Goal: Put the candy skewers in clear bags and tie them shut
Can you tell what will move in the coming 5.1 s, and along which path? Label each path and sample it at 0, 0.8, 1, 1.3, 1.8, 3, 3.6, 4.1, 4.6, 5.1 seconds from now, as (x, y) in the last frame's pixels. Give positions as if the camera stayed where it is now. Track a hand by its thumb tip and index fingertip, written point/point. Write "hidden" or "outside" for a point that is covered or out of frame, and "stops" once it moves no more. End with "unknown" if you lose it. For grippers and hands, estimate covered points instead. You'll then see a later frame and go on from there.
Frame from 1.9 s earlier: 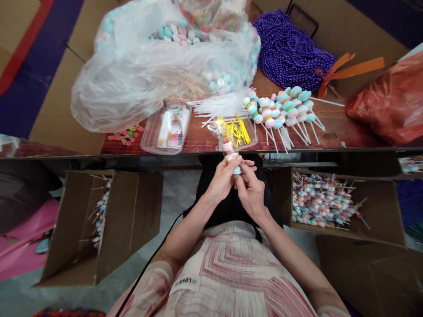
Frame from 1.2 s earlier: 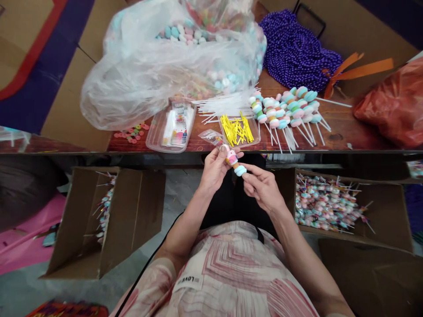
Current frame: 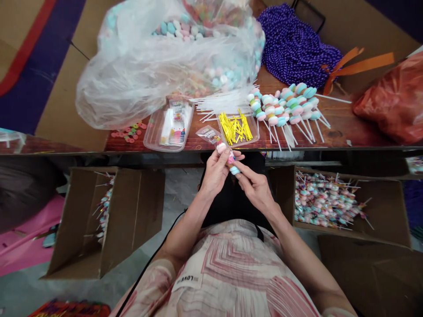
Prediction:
pastel candy skewer: (231, 164) (224, 159) (224, 161) (224, 159) (225, 158) (222, 159) (223, 160) (220, 162) (224, 162) (224, 162)
left hand: (230, 148)/(232, 150) (224, 142)/(229, 149) (215, 139)/(223, 146) (220, 142)/(228, 150) (225, 145)/(232, 153) (214, 142)/(217, 145) (219, 147)/(218, 149) stops
right hand: (237, 175)/(229, 161) (235, 177)/(231, 178) (237, 178)/(232, 181) (235, 171)/(229, 176) (234, 173)/(229, 174) (231, 176)/(225, 174) (233, 174)/(229, 162) (230, 178)/(223, 165) (233, 175)/(231, 179) (236, 176)/(231, 178)

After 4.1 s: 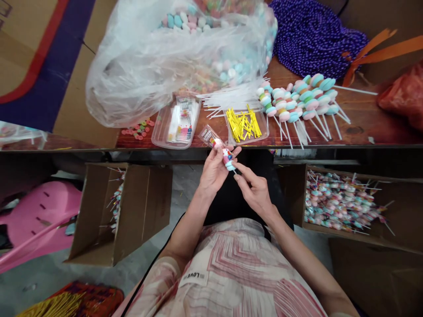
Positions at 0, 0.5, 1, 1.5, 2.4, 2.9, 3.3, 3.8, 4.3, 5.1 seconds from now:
pastel candy skewer: (227, 160) (231, 160) (232, 160) (232, 161) (232, 156) (230, 155) (230, 155) (228, 155) (228, 154) (221, 153)
small clear printed candy bag: (216, 144) (217, 142) (216, 143) (216, 143) (211, 148) (208, 155) (210, 157) (206, 156) (205, 155) (198, 150)
right hand: (237, 177)/(230, 163) (240, 174)/(238, 178) (243, 175)/(239, 177) (244, 174)/(240, 176) (240, 160)/(235, 159) (236, 157)/(234, 156) (234, 157)/(232, 160) (232, 160)/(231, 157) (234, 158)/(232, 156) (241, 158)/(240, 161)

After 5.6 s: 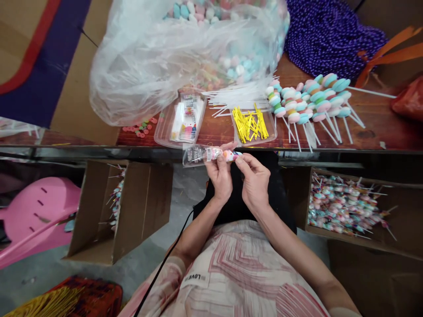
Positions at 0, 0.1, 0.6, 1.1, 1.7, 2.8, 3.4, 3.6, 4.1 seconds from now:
small clear printed candy bag: (208, 155) (209, 156) (202, 148) (217, 142) (216, 144) (218, 140) (226, 137) (222, 142) (224, 139)
left hand: (221, 155)/(222, 151) (223, 156)/(224, 151) (209, 144)/(214, 145) (227, 142)/(230, 148) (225, 140)/(231, 151) (229, 148)/(234, 152) (233, 156)/(231, 157) (232, 157)/(230, 164) (229, 159)/(230, 167)
right hand: (236, 159)/(233, 158) (237, 157)/(235, 156) (246, 165)/(243, 158) (240, 167)/(233, 167) (244, 170)/(237, 171) (239, 165)/(233, 162) (242, 166)/(237, 164) stops

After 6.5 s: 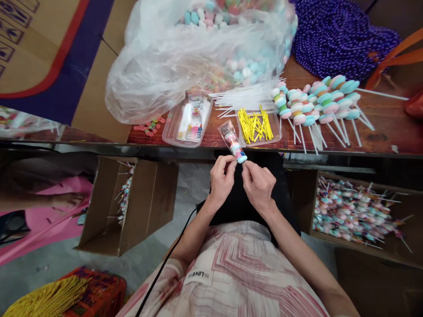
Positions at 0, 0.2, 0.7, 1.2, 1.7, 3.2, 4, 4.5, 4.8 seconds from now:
small clear printed candy bag: (232, 141) (231, 140) (222, 149) (225, 149) (220, 145) (234, 140) (231, 142) (233, 141) (239, 139)
left hand: (235, 162)/(238, 162) (233, 162)/(235, 163) (236, 168)/(239, 171) (237, 170)/(239, 171) (232, 149)/(234, 151) (236, 146)/(249, 148) (240, 145)/(238, 148) (244, 149)/(244, 153) (247, 154)/(242, 149)
right hand: (246, 165)/(241, 165) (245, 165)/(241, 165) (245, 165)/(242, 175) (244, 166)/(239, 170) (240, 168)/(237, 167) (251, 156)/(250, 167) (251, 171)/(240, 160) (250, 169)/(240, 158) (250, 170)/(246, 172)

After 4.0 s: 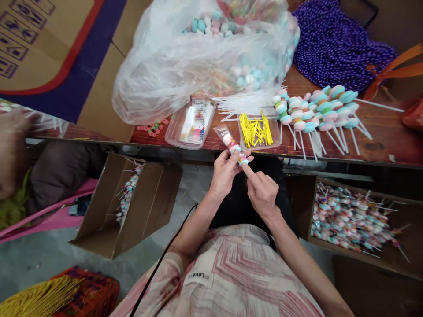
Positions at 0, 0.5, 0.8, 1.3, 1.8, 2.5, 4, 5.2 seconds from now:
pastel candy skewer: (238, 153) (240, 153) (244, 152) (246, 149) (244, 149) (241, 153) (233, 150) (228, 148)
small clear printed candy bag: (232, 145) (234, 145) (240, 143) (243, 141) (243, 142) (238, 148) (231, 147) (226, 144)
left hand: (241, 148)/(239, 152) (244, 152)/(244, 157) (248, 158)/(243, 153) (241, 162)/(244, 160) (240, 162)/(245, 160) (241, 169)/(243, 172) (244, 160)/(244, 162) (238, 157)/(241, 156)
right hand: (251, 175)/(240, 164) (249, 173)/(240, 162) (250, 174)/(246, 176) (250, 174)/(247, 174) (249, 174)/(245, 174) (249, 172)/(244, 175) (242, 177)/(240, 186) (239, 175)/(237, 183)

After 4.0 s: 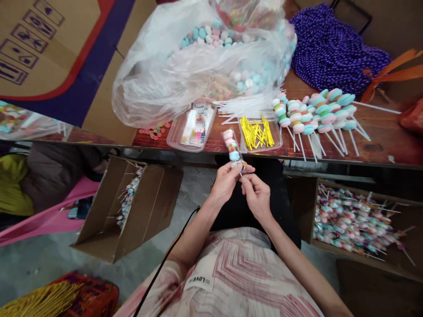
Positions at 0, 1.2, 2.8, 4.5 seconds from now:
pastel candy skewer: (233, 152) (229, 150) (209, 131) (242, 144)
small clear printed candy bag: (232, 149) (227, 146) (209, 124) (245, 136)
left hand: (245, 162)/(245, 164) (239, 159)/(242, 158) (204, 142)/(212, 148) (230, 156)/(227, 163)

